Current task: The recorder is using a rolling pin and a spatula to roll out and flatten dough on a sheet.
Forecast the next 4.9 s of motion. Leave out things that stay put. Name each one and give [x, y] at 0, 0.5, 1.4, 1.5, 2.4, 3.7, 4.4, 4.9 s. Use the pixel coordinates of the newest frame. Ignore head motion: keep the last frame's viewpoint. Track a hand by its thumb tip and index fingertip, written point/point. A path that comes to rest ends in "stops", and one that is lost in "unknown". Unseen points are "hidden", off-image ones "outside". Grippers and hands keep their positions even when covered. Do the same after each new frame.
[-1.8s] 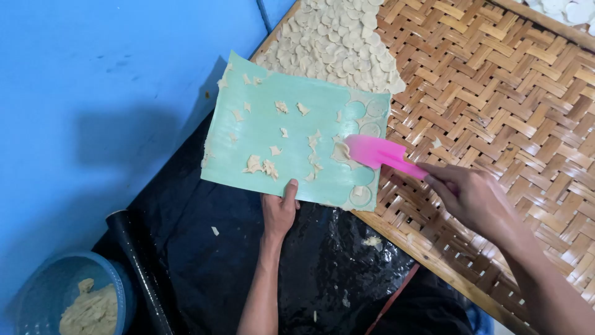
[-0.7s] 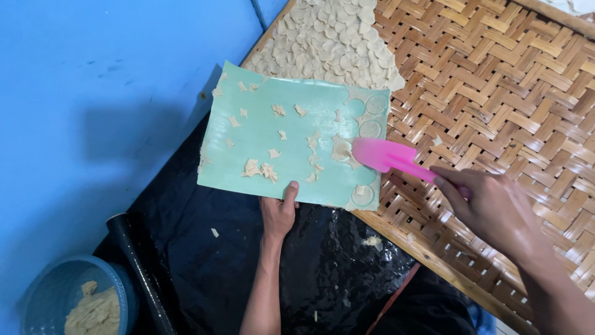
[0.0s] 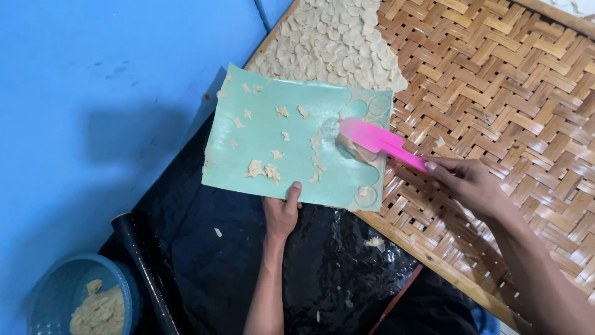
pink spatula: [383, 142] [397, 153] [375, 170] [377, 162] [423, 14] [427, 129] [417, 135] [414, 132]
round dough slice: [346, 142] [344, 152] [327, 164] [326, 153] outside outside stops
right hand: [430, 171]/[422, 164] [440, 186]/[437, 173] [420, 191]/[417, 179] [427, 188]/[421, 179] [446, 38]/[445, 30] [464, 165]/[466, 148] [451, 174]/[450, 154] [451, 161]/[449, 145]

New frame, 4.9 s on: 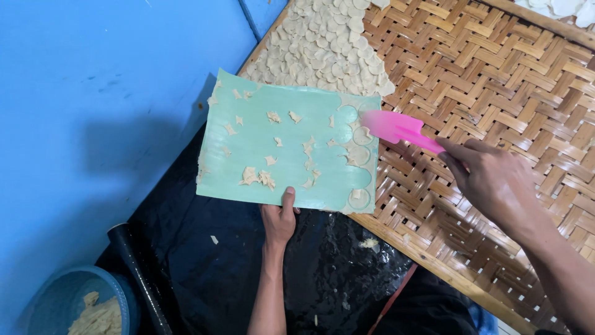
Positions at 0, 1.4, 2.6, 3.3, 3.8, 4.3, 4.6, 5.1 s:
pink spatula: [403, 130] [413, 2] outside outside [411, 101] [413, 106] [415, 101] [413, 108]
round dough slice: [363, 136] outside outside outside hidden hidden hidden hidden
left hand: [290, 188]/[297, 190] [299, 187]/[294, 177] [302, 188]/[292, 176] [305, 189]/[297, 178] [312, 192]/[303, 180] stops
right hand: [441, 158]/[438, 142] [429, 24]/[430, 20] [432, 28]/[428, 20] [439, 43]/[437, 17] [443, 141]/[441, 120] [448, 141]/[444, 124] [452, 138]/[447, 119] [451, 142]/[445, 125]

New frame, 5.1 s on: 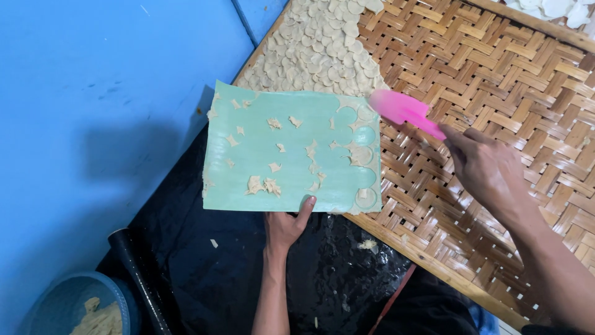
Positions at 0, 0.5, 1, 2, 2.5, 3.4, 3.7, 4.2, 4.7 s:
pink spatula: [409, 111] [403, 113] [397, 102] outside [402, 3] [386, 148] [380, 138] [387, 136] [388, 152]
round dough slice: [367, 113] [367, 108] [354, 89] outside outside hidden hidden hidden hidden
right hand: [448, 144]/[441, 127] [449, 139]/[441, 128] [447, 128]/[432, 125] [430, 13]/[428, 5] [429, 52]/[427, 28] [436, 177]/[425, 158] [434, 166]/[421, 148] [444, 160]/[429, 144] [444, 178]/[433, 159]

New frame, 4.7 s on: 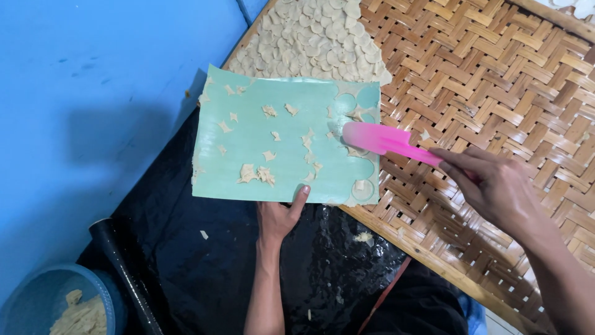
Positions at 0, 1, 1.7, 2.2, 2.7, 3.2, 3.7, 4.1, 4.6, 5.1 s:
pink spatula: [390, 140] [414, 150] [393, 145] [408, 150] [403, 151] [417, 95] [409, 3] [396, 0] [393, 76] [420, 186]
round dough slice: [358, 148] [360, 146] [360, 146] [360, 146] [358, 145] [370, 76] outside outside outside hidden
right hand: [445, 170]/[436, 150] [468, 194]/[462, 173] [439, 192]/[432, 168] [451, 195]/[448, 175] [452, 186]/[448, 173] [460, 131]/[448, 130] [436, 32]/[429, 30] [419, 37]/[421, 19] [436, 119]/[434, 98] [480, 230]/[480, 207]

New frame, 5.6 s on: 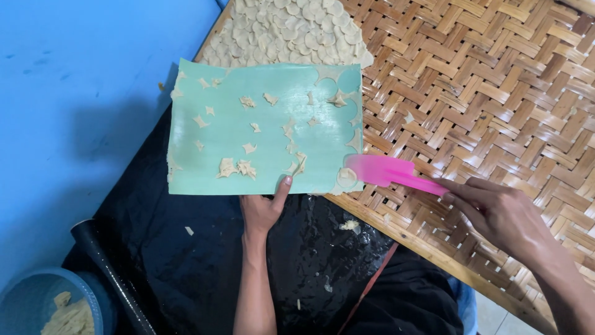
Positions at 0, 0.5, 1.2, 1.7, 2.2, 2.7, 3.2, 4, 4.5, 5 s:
green plastic sheet: [267, 128] [268, 130] [271, 134] [271, 138] [251, 157] [244, 245] [231, 246] [233, 253] [217, 257] [223, 246]
pink spatula: [394, 172] [385, 144] outside outside [338, 16] [291, 156] [333, 203] [307, 206] [311, 205] [337, 234]
round dough slice: [347, 177] [341, 141] outside outside hidden hidden hidden hidden hidden hidden
left hand: [288, 177]/[279, 166] [288, 178]/[277, 167] [287, 178]/[277, 168] [285, 180]/[277, 169] [254, 199]/[255, 191] [200, 306]/[199, 293] outside [298, 334]/outside [294, 328]/outside [290, 320]/outside
right hand: [448, 202]/[448, 188] [436, 174]/[423, 171] [395, 21]/[391, 18] [399, 44]/[396, 10] [387, 59]/[377, 44] [349, 168]/[340, 177] [382, 221]/[369, 204] [353, 210]/[347, 194] [358, 207]/[330, 189] [390, 236]/[361, 219]

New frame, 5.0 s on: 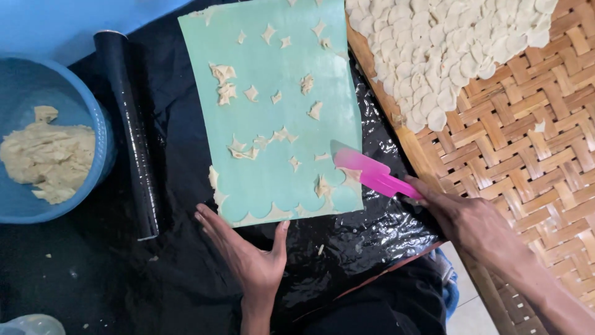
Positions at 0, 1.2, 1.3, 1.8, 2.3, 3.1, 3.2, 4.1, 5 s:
green plastic sheet: [275, 110] [230, 169] stops
pink spatula: [376, 176] [294, 207] [298, 210] [283, 231] [238, 245] [244, 190] [257, 188] [188, 121] [189, 114]
clump of dough scraps: [324, 188] [286, 182] [286, 187] [274, 206] [237, 218] [263, 167] [277, 167] [277, 174] [277, 174]
left hand: [286, 221]/[203, 210] [295, 247]/[296, 245] [299, 250]/[303, 254] [279, 267]/[290, 286] [223, 271]/[227, 295] [227, 220]/[224, 206] [225, 232]/[232, 194] [178, 158]/[174, 171] [202, 137]/[207, 150]
right hand: [428, 210]/[413, 177] [323, 286]/[312, 260] [333, 255]/[328, 228] [334, 234]/[314, 214] [313, 234]/[278, 215] [341, 240]/[308, 218] [334, 239]/[309, 219] [333, 236]/[316, 219] [333, 238]/[319, 227]

